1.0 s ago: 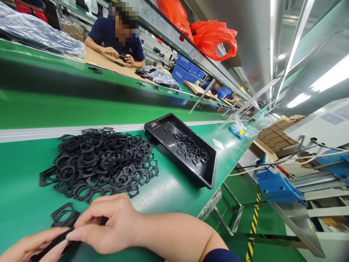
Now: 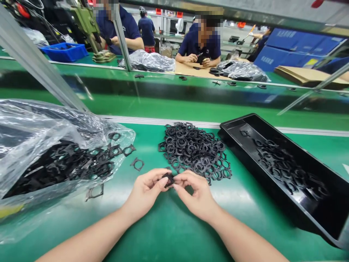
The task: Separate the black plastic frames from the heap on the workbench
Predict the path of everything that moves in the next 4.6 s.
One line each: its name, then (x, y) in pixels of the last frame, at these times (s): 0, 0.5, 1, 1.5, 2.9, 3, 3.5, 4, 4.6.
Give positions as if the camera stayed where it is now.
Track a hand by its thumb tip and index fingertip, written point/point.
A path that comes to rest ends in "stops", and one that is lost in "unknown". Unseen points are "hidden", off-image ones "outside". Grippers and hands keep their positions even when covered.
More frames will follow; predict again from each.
left hand: (170, 179)/(172, 174) (168, 183)/(171, 176) (169, 186)/(173, 180) (169, 186)/(173, 178) (170, 181)/(168, 179) (170, 181)/(167, 180) (171, 183)/(170, 183) (172, 182)/(172, 184) (172, 181)/(174, 183)

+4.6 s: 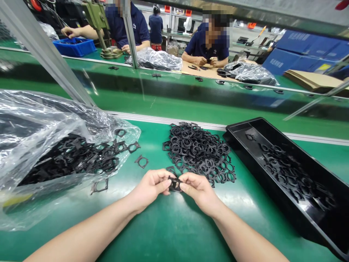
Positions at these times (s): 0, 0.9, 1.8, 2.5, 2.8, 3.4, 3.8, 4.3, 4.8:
left hand: (178, 182)/(178, 183) (179, 182)/(173, 187) (176, 184)/(175, 187) (174, 180)/(170, 181) (173, 178)/(172, 177) (176, 183)/(173, 183) (176, 182)/(172, 183) (175, 179)/(170, 181) (176, 181)/(176, 180)
right hand: (179, 184)/(178, 188) (180, 186)/(180, 184) (182, 185)/(182, 183) (179, 184)/(180, 183) (181, 181)/(179, 180) (179, 186)/(177, 189) (183, 185)/(178, 185) (185, 188)/(178, 186) (183, 182)/(182, 183)

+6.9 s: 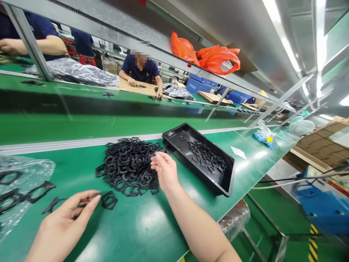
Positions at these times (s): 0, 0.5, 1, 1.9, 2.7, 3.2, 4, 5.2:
thin black plastic frame: (55, 206) (58, 203) (63, 206) (104, 205) (108, 208) (108, 210) (107, 210) (103, 205)
black plastic ring frame: (109, 200) (112, 196) (116, 201) (114, 206) (117, 208) (118, 208) (117, 209) (112, 205)
left hand: (100, 196)/(97, 192) (61, 206)/(77, 187) (71, 210)/(73, 201) (107, 199)/(113, 189) (107, 218)/(117, 198) (105, 215)/(114, 203) (102, 216)/(113, 204) (96, 207)/(107, 198)
right hand: (161, 152)/(158, 153) (116, 199)/(111, 192) (110, 208)/(112, 207) (110, 208)/(110, 206) (119, 206)/(113, 208) (118, 207)/(113, 206) (118, 206)/(113, 205) (114, 207)/(112, 203)

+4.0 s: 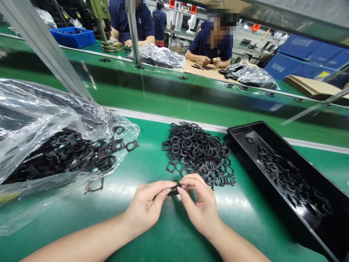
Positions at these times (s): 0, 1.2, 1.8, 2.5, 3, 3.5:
left hand: (169, 192)/(179, 186) (166, 181)/(173, 177) (170, 188)/(175, 177) (171, 184)/(174, 178) (167, 190)/(179, 187) (171, 186)/(171, 182)

